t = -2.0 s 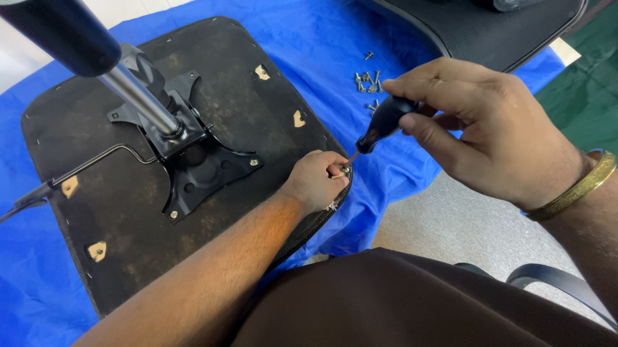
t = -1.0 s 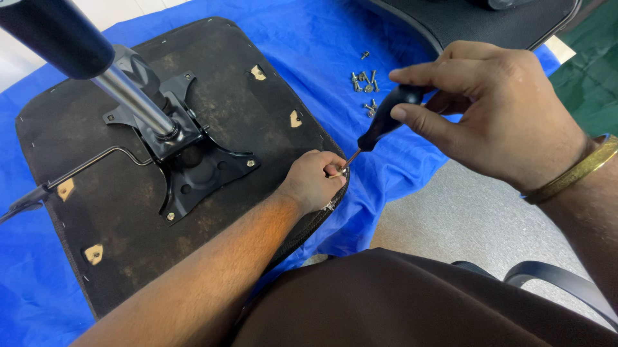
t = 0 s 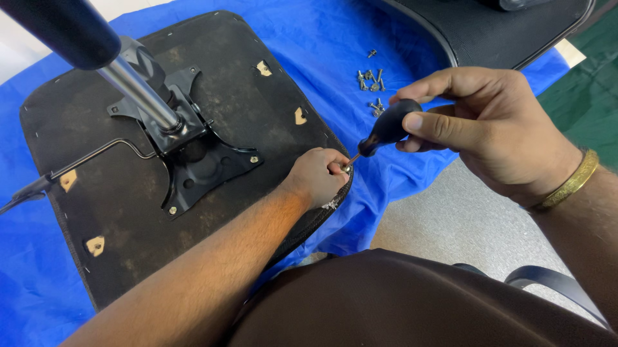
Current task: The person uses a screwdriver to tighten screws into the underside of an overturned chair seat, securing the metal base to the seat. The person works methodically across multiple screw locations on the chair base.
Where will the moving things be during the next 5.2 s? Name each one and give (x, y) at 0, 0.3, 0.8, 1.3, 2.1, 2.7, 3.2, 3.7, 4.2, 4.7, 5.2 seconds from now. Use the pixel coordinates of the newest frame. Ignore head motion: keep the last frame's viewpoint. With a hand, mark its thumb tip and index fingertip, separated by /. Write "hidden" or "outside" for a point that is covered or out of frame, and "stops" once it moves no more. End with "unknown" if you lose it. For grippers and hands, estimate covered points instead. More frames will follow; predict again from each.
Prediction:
black-handled screwdriver: (385, 128) (388, 129) (386, 131) (390, 134) (370, 150) (377, 144) (377, 129) (374, 131) (367, 137) (369, 142) (376, 136)
right hand: (415, 120)/(402, 103) (414, 119)/(399, 102) (409, 118)/(402, 95) (407, 113)/(402, 98) (392, 153)/(364, 134) (386, 153)/(369, 131) (385, 140)/(373, 73) (387, 146)/(379, 111) (383, 151)/(368, 116) (381, 165)/(359, 124) (391, 155)/(375, 119)

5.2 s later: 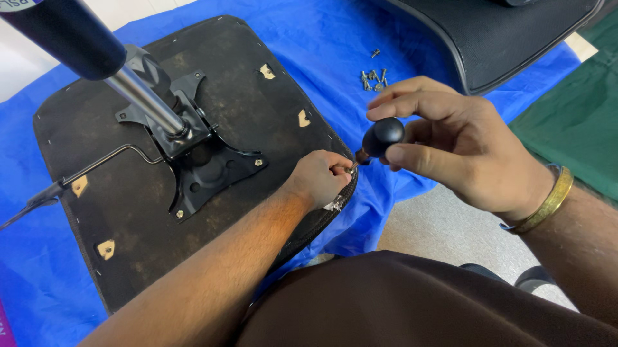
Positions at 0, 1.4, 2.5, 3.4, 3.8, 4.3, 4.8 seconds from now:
black-handled screwdriver: (378, 140) (375, 149) (366, 163) (383, 147) (381, 143) (380, 141) (378, 123)
left hand: (347, 178)/(349, 169) (347, 179)/(345, 176) (352, 183)/(350, 188) (344, 184)/(348, 171) stops
right hand: (392, 159)/(376, 122) (370, 173)/(374, 138) (379, 182)/(352, 151) (385, 162)/(369, 136) (383, 151)/(378, 132) (394, 145)/(365, 124) (386, 123)/(379, 100)

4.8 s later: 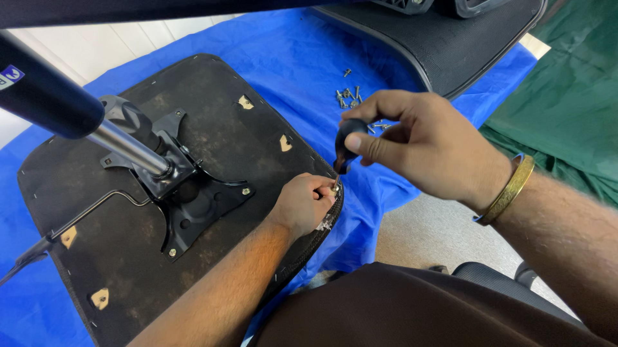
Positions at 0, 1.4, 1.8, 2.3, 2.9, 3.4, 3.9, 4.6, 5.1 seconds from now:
black-handled screwdriver: (347, 145) (354, 141) (347, 146) (349, 145) (351, 142) (348, 134) (350, 136) (352, 133) (346, 133)
right hand: (353, 145)/(345, 124) (349, 145)/(359, 132) (340, 157)/(350, 134) (341, 151)/(329, 124) (343, 153)/(334, 122) (333, 136)/(338, 102) (357, 117)/(338, 95) (364, 112)/(350, 111) (347, 112)/(343, 110)

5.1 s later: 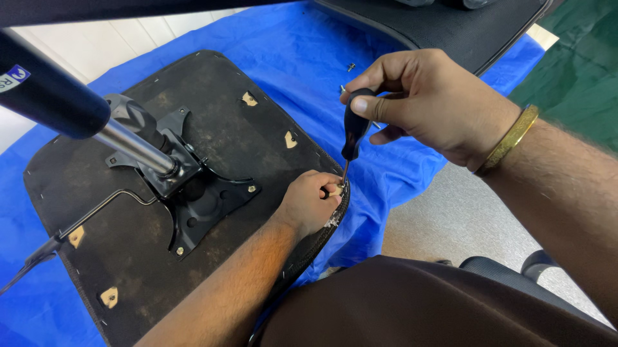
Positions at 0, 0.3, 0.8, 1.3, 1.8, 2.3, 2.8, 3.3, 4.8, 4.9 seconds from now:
black-handled screwdriver: (355, 127) (369, 118) (377, 126) (376, 132) (375, 142) (393, 144) (396, 149) (395, 156) (390, 149) (389, 148)
left hand: (338, 200)/(341, 184) (337, 200)/(341, 184) (338, 200)/(342, 185) (333, 187)/(337, 183) (340, 187)/(339, 185) (338, 183)/(336, 183) (336, 183)/(336, 185) (337, 186)/(332, 190) stops
right hand: (356, 106)/(352, 104) (372, 88)/(376, 83) (388, 112)/(369, 108) (378, 117)/(400, 110) (367, 163)/(359, 133) (390, 164)/(385, 143) (394, 166)/(388, 143) (387, 173)/(384, 153) (399, 162)/(392, 140) (401, 160)/(397, 141)

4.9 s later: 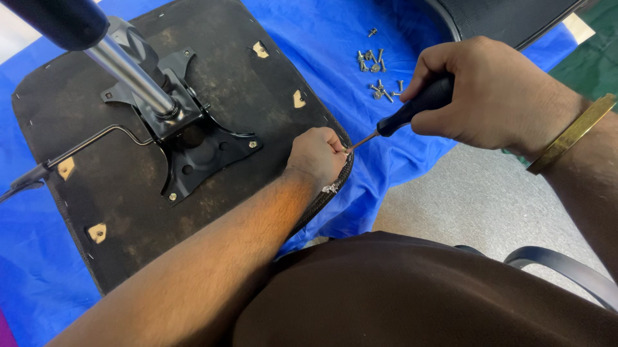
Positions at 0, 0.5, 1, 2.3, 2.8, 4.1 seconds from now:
black-handled screwdriver: (408, 111) (401, 109) (395, 94) (344, 105) (358, 97) (401, 107)
left hand: (344, 155)/(339, 157) (343, 158)/(339, 157) (342, 159)/(341, 158) (338, 162)/(340, 158) (338, 163)/(339, 159) (338, 168)/(335, 160)
right hand: (418, 124)/(417, 104) (411, 124)/(407, 100) (397, 101)/(409, 75) (321, 109)/(328, 95) (339, 77)/(355, 63) (404, 110)/(401, 99)

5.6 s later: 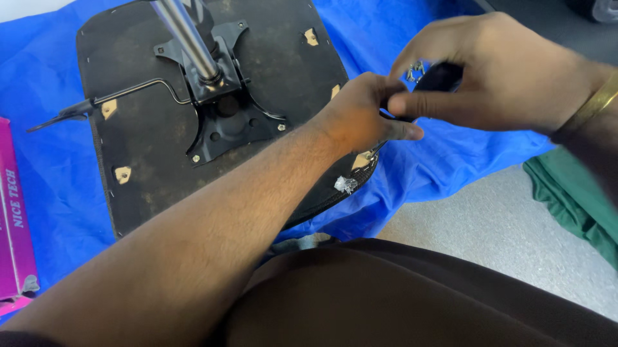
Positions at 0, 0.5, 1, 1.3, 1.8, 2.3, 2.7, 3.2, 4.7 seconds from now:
black-handled screwdriver: (415, 99) (419, 119) (419, 107) (419, 129) (440, 126) (462, 162) (479, 167) (451, 108) (409, 118)
left hand: (420, 139)/(412, 117) (393, 113)/(411, 86) (416, 131)/(414, 105) (370, 153)/(377, 125) (338, 179)/(348, 144) (335, 177)/(368, 158) (348, 172)/(365, 158) (350, 207)/(372, 155) (337, 194)/(338, 171)
right hand: (403, 113)/(409, 93) (418, 83)/(449, 95) (411, 103)/(420, 85) (441, 140)/(454, 115) (449, 139)/(465, 125) (472, 180)/(483, 168) (463, 188)/(470, 183) (436, 123)/(449, 117) (387, 127)/(391, 128)

